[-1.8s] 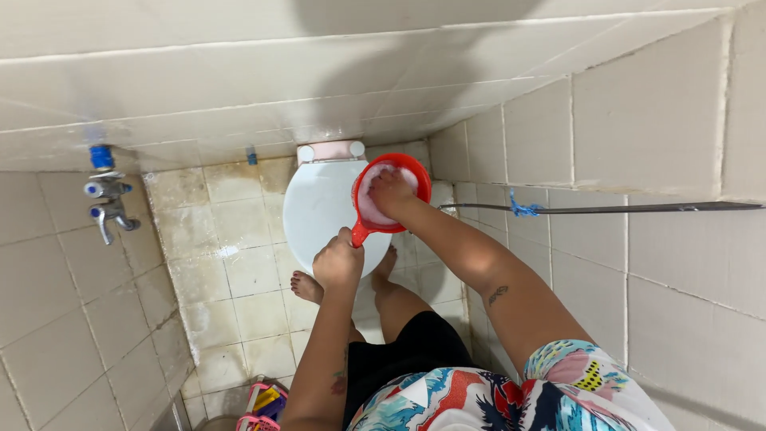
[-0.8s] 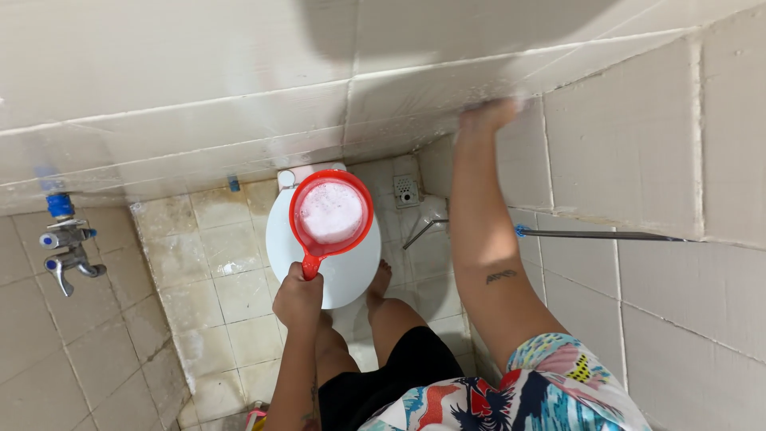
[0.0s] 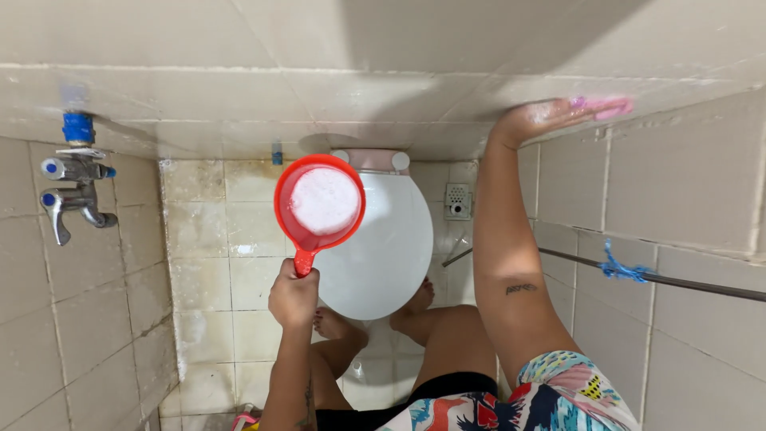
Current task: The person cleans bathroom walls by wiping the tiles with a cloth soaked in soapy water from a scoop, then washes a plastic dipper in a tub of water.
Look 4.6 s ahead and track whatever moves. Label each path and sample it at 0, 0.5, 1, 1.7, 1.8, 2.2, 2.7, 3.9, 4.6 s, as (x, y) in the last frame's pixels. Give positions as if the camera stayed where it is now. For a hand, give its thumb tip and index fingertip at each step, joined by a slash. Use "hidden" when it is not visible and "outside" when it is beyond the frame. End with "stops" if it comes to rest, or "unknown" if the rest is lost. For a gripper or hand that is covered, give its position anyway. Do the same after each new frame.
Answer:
red plastic scoop: (320, 204) (290, 200) (297, 200) (319, 213) (316, 215) (329, 212) (370, 199) (384, 193) (382, 194)
pink cloth: (598, 108) (404, 129) (324, 138) (345, 139) (382, 143) (321, 137) hidden (494, 137) (471, 137)
left hand: (310, 274)/(305, 275) (288, 261)/(283, 263) (295, 259)/(291, 263) (312, 270)/(307, 272) (312, 271)/(307, 273) (320, 269)/(316, 270) (353, 254)/(349, 254) (371, 249)/(366, 251) (367, 251)/(363, 253)
right hand: (566, 97)/(607, 102) (412, 124)/(386, 122) (350, 138)/(318, 141) (368, 147)/(339, 144) (405, 148)/(376, 146) (342, 137)/(320, 132) (489, 130)/(512, 133) (510, 132)/(508, 135) (518, 133)/(501, 121)

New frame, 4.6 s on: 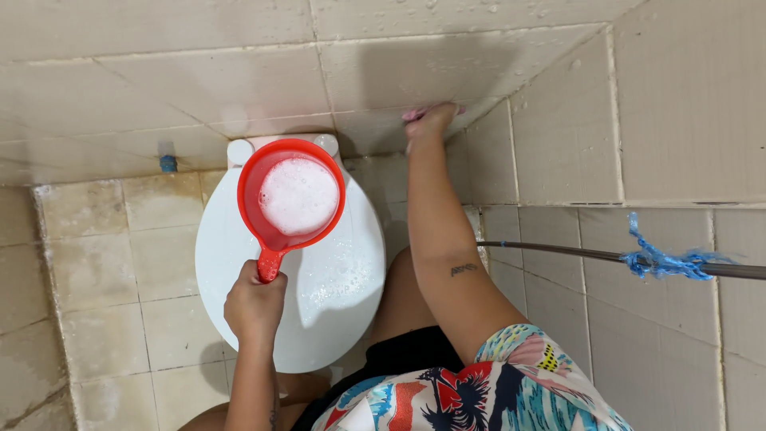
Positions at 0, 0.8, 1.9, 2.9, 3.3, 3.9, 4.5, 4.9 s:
red plastic scoop: (291, 196) (282, 204) (276, 207) (275, 199) (279, 202) (273, 201) stops
pink cloth: (415, 115) (413, 134) (351, 126) (375, 138) (362, 130) stops
right hand: (471, 100)/(451, 91) (457, 120)/(447, 121) (363, 123)/(360, 135) (367, 138)/(371, 133) (341, 128)/(344, 134) (352, 129)/(351, 129) (358, 134)/(353, 127) (358, 134)/(359, 124)

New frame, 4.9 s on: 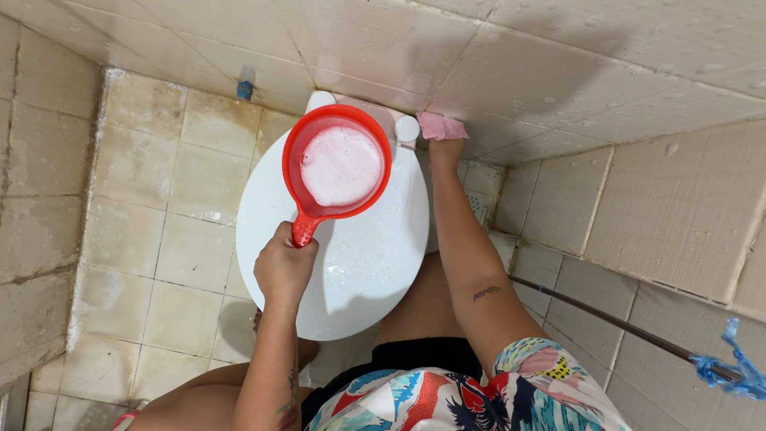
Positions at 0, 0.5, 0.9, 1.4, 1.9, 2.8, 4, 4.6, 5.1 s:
red plastic scoop: (336, 163) (333, 161) (327, 160) (263, 156) (210, 126) (212, 100) (184, 102) (189, 98) (178, 95)
pink cloth: (442, 127) (440, 125) (408, 116) (364, 107) (383, 111) (376, 102) (368, 97) (387, 120) (353, 109)
left hand: (309, 241)/(302, 244) (307, 242)/(299, 244) (303, 240)/(296, 242) (261, 239)/(254, 242) (187, 205)/(180, 208) (181, 174)/(175, 175) (156, 174)/(149, 175) (159, 171)/(153, 172) (151, 167)/(145, 168)
right hand: (434, 126)/(440, 116) (435, 118)/(436, 114) (416, 117)/(413, 118) (388, 115)/(387, 115) (400, 116)/(398, 117) (387, 110)/(388, 108) (367, 97)/(374, 92) (355, 95)/(360, 89) (321, 96)/(321, 86)

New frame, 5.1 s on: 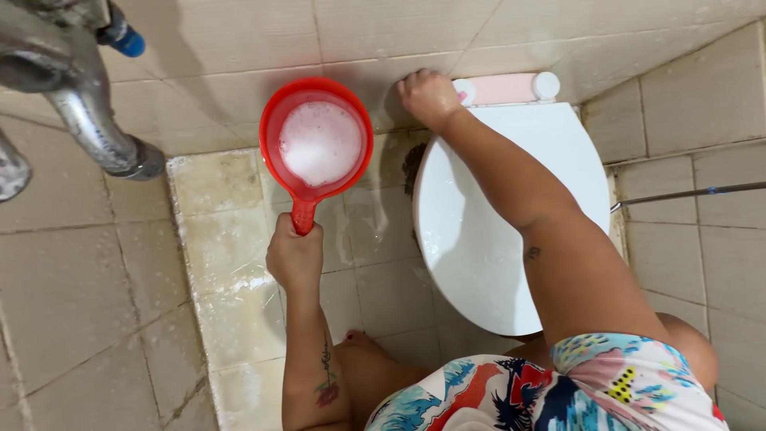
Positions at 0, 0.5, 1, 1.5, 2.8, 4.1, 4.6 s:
red plastic scoop: (316, 140) (262, 158) (180, 190) (161, 199) (135, 206) (550, 102) (591, 92)
pink cloth: (458, 96) (347, 58) (159, 22) (137, 46) (290, 112) (682, 27) (652, 48)
left hand: (312, 226)/(305, 229) (270, 247)/(265, 251) (214, 276)/(210, 277) (201, 275)/(196, 276) (182, 283)/(176, 283) (496, 193)/(479, 191) (553, 170)/(544, 171)
right hand: (418, 96)/(416, 87) (335, 75)/(331, 66) (222, 56)/(181, 45) (195, 71)/(147, 58) (320, 124)/(294, 116) (675, 45)/(676, 22) (650, 42)/(634, 46)

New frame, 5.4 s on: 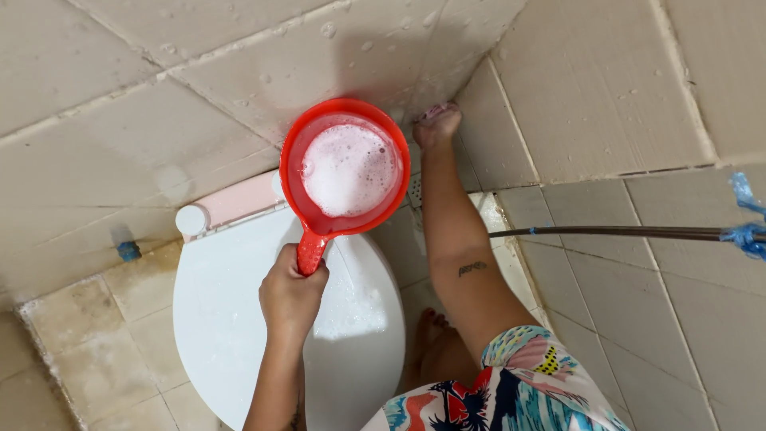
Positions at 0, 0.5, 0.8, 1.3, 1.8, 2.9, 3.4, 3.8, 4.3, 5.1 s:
red plastic scoop: (345, 169) (359, 152) (374, 152) (392, 148) (383, 152) (398, 148) (404, 145) (402, 147) (405, 145) (354, 164)
pink cloth: (436, 113) (498, 47) (475, 70) (479, 82) (503, 58) hidden hidden hidden (541, 79) (601, 64)
left hand: (321, 265)/(315, 263) (324, 250)/(321, 247) (331, 245)/(328, 239) (347, 230)/(342, 227) (341, 233)/(338, 228) (354, 227)/(349, 222) (356, 219)/(350, 214) (352, 222)/(347, 220) (354, 230)/(348, 226) (248, 349)/(243, 329)
right hand: (452, 94)/(442, 92) (495, 79)/(497, 54) (459, 112)/(463, 77) (465, 127)/(473, 99) (486, 105)/(488, 72) unknown

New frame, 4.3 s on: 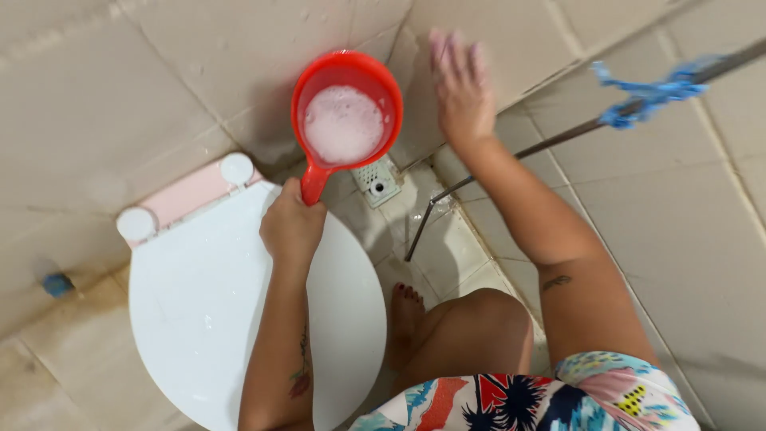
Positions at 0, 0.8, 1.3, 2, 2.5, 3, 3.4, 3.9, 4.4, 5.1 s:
red plastic scoop: (346, 111) (313, 83) outside hidden hidden hidden hidden (332, 344) (275, 316) (302, 338)
pink cloth: (450, 50) (494, 20) outside hidden hidden hidden hidden (315, 327) (279, 310) hidden
left hand: (313, 203)/(306, 201) (241, 278)/(231, 263) unknown
right hand: (446, 91)/(441, 48) (549, 53)/outside outside unknown

